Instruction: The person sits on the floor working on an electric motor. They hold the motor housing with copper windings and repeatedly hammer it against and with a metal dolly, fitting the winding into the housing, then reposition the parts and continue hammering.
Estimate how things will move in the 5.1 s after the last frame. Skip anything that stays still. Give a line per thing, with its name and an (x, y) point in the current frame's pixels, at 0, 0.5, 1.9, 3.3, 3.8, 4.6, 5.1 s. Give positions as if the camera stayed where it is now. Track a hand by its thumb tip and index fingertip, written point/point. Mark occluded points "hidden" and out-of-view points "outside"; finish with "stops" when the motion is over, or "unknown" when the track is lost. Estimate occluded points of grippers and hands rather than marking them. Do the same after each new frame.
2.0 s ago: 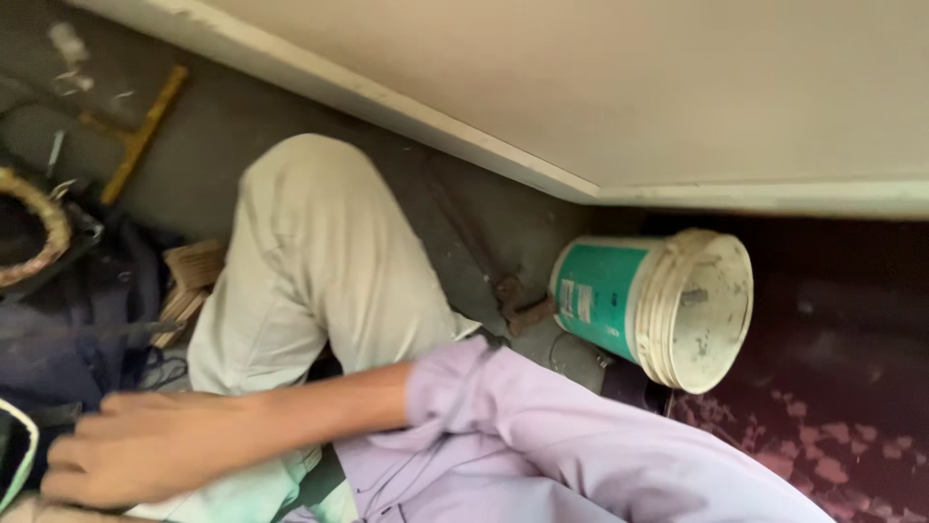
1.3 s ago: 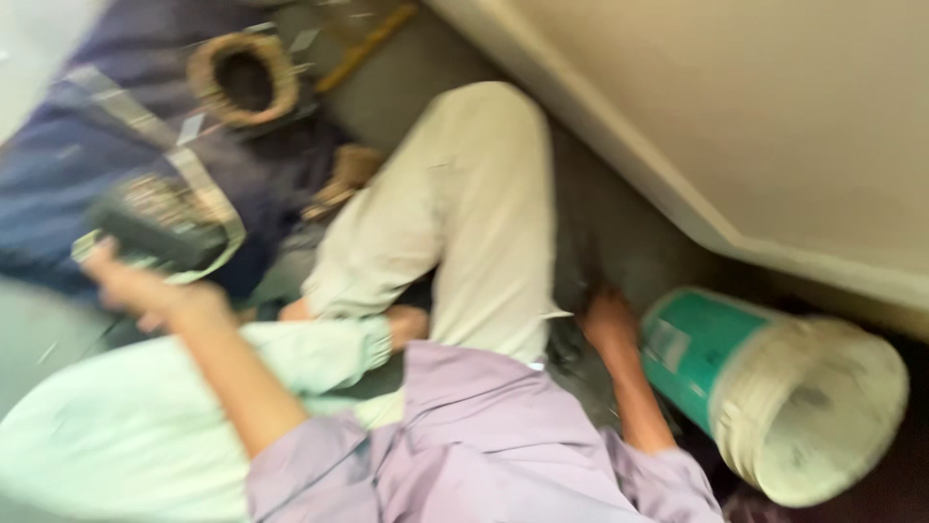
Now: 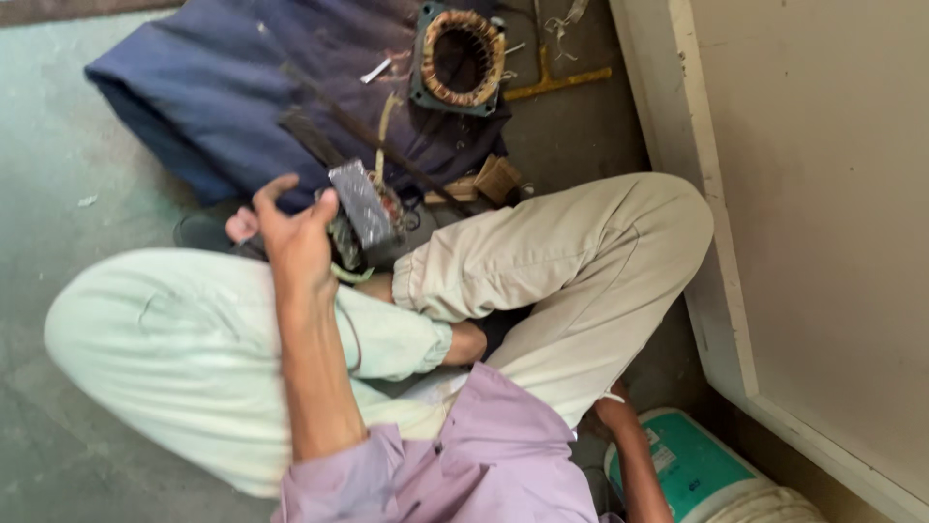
dark motor stator with copper windings and white cable: (366, 212) (350, 162) (361, 180) (360, 162) (312, 162) (307, 146) (308, 144)
long thin hacksaw blade: (370, 138) (370, 138) (370, 138) (339, 104) (427, 118) (324, 150) (272, 75)
left hand: (338, 192)/(292, 169) (342, 206)/(305, 166) (360, 201)/(354, 183) (384, 198)/(347, 154) (316, 174)/(294, 153) (288, 139)/(295, 140) (260, 98)/(279, 125)
right hand: (573, 369)/(572, 349) (568, 380)/(573, 362) (386, 202)/(384, 190) (440, 213)/(458, 195) (419, 141)/(429, 136) (360, 180)/(372, 184) (366, 207)/(338, 132)

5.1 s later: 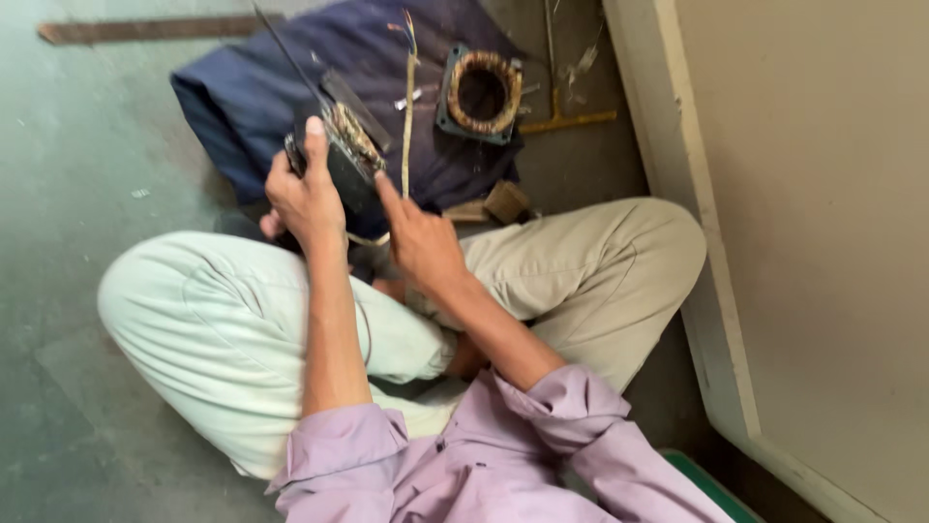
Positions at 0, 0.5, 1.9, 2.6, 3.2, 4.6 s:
dark motor stator with copper windings and white cable: (343, 160) (340, 134) (342, 137) (345, 139) (345, 131) (348, 125)
long thin hacksaw blade: (319, 99) (338, 115) (342, 109) (353, 133) hidden (337, 83)
left hand: (308, 116)/(318, 143) (273, 84)/(304, 133) (286, 89)/(306, 124) (287, 81)/(309, 128) (287, 81)/(304, 117) (302, 79)/(314, 114)
right hand: (387, 221)/(371, 151) (384, 224)/(368, 147) (379, 211)/(358, 135) (386, 225)/(367, 144) (391, 246)/(373, 148) (404, 234)/(380, 153)

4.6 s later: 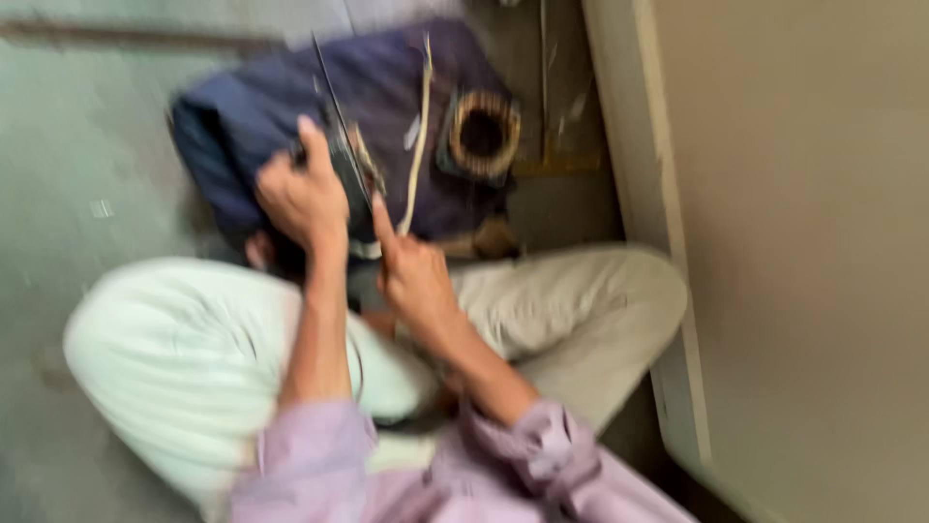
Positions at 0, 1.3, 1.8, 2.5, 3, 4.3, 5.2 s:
dark motor stator with copper windings and white cable: (348, 167) (343, 181) (352, 182) (359, 181) (316, 188) (348, 179) (349, 177)
long thin hacksaw blade: (344, 128) (354, 181) (356, 163) (361, 177) (341, 202) (392, 174) (345, 141)
left hand: (308, 121)/(313, 152) (291, 124)/(306, 174) (298, 126)/(306, 159) (314, 110)/(320, 139) (255, 118)/(265, 174) (297, 115)/(308, 171) (301, 117)/(319, 175)
right hand: (396, 275)/(381, 198) (379, 324)/(397, 249) (400, 292)/(396, 223) (378, 315)/(389, 230) (350, 336)/(374, 256) (408, 279)/(413, 230) (376, 221)/(360, 152)

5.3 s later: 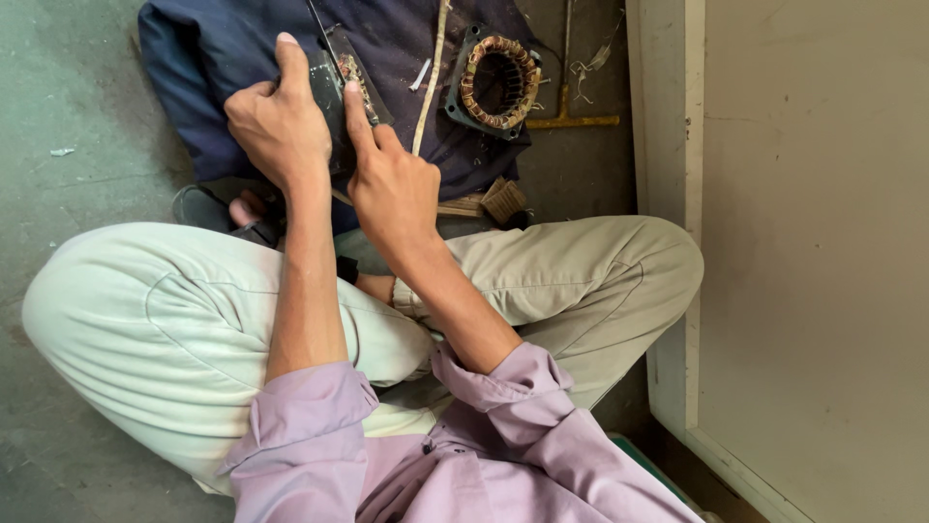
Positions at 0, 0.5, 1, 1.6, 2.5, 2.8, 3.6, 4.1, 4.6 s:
long thin hacksaw blade: (331, 52) (340, 45) (337, 59) (378, 61) (358, 129) (437, 123) (348, 55) (479, 190) (345, 50)
left hand: (280, 23)/(300, 103) (284, 22)/(298, 91) (281, 20)/(291, 86) (278, 10)/(297, 82) (290, 23)/(300, 84) (287, 16)/(300, 83) (297, 29)/(314, 109) (293, 19)/(302, 86) (287, 18)/(308, 93)
right hand: (368, 156)/(351, 69) (371, 130)/(347, 42) (380, 175)/(359, 87) (407, 195)/(408, 125) (416, 288)/(394, 209) (455, 253)/(465, 197) (383, 162)/(372, 82) (478, 309)/(478, 262) (380, 157)/(372, 74)

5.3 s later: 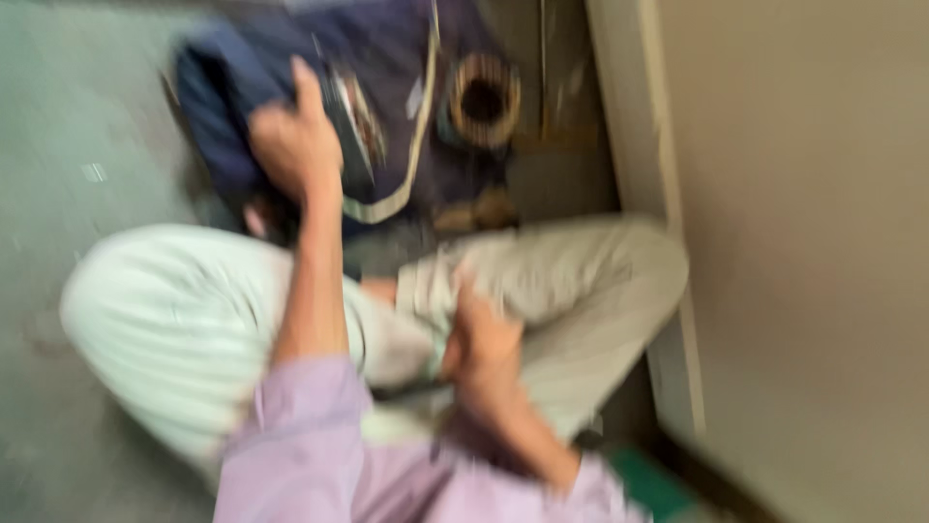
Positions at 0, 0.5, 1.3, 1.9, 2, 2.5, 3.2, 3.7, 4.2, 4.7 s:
long thin hacksaw blade: (344, 77) (341, 76) (355, 106) (354, 141) (352, 98) (353, 79) (340, 80) (361, 114) (357, 89) (365, 113)
left hand: (298, 52)/(308, 106) (295, 39)/(311, 112) (303, 63)/(314, 124) (293, 60)/(296, 122) (295, 10)/(285, 60) (299, 20)/(292, 71) (314, 44)/(312, 101) (307, 47)/(305, 106) (305, 45)/(305, 106) outside/(301, 25)
right hand: (454, 304)/(448, 248) (382, 181)/(377, 118) (374, 211)/(367, 129) (383, 252)/(371, 169) (388, 216)/(372, 133) (387, 199)/(375, 120) (387, 224)/(380, 157) (394, 247)/(392, 177) (401, 246)/(389, 176) (390, 210)/(380, 122)

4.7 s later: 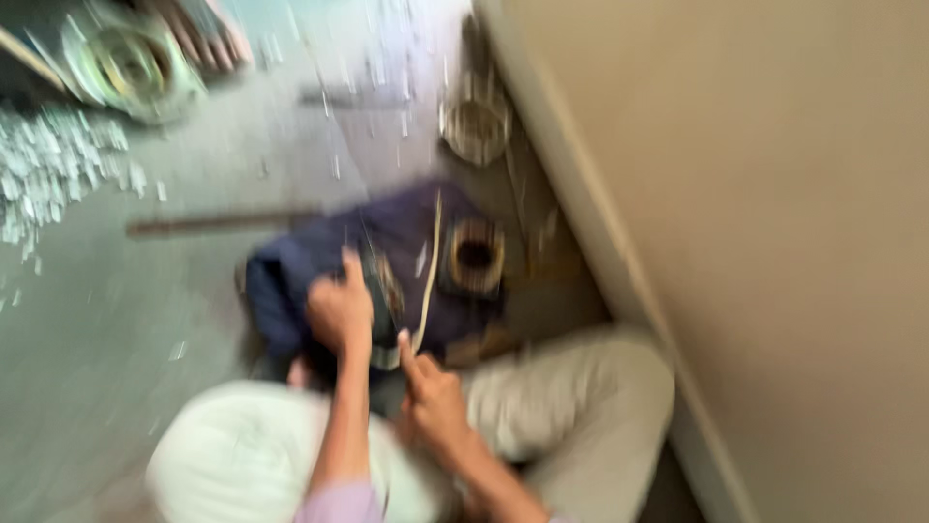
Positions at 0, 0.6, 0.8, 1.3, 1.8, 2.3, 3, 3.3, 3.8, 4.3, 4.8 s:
dark motor stator with copper windings and white cable: (377, 293) (376, 285) (378, 292) (378, 288) (384, 279) (374, 288) (345, 289) (366, 282) (370, 281) (380, 284) (396, 277)
long thin hacksaw blade: (382, 283) (362, 232) (376, 257) (383, 265) (381, 242) (382, 262) (352, 285) (360, 273) (371, 254) (368, 242) (399, 252)
left hand: (342, 207)/(334, 231) (342, 175)/(346, 222) (349, 220)/(346, 251) (347, 220)/(341, 245) (356, 216)/(356, 247) (342, 224)/(342, 254) (310, 238)/(311, 282) (333, 242)/(329, 277) (342, 223)/(346, 251) (357, 236)/(351, 261) (365, 236)/(369, 267)
right hand: (407, 356)/(393, 290) (401, 336)/(387, 274) (404, 340)/(391, 279) (402, 351)/(399, 283) (407, 335)/(397, 269) (408, 347)/(394, 283) (384, 363)/(368, 297) (400, 339)/(382, 282) (406, 343)/(393, 284) (406, 341)/(395, 280) (431, 338)/(415, 285)

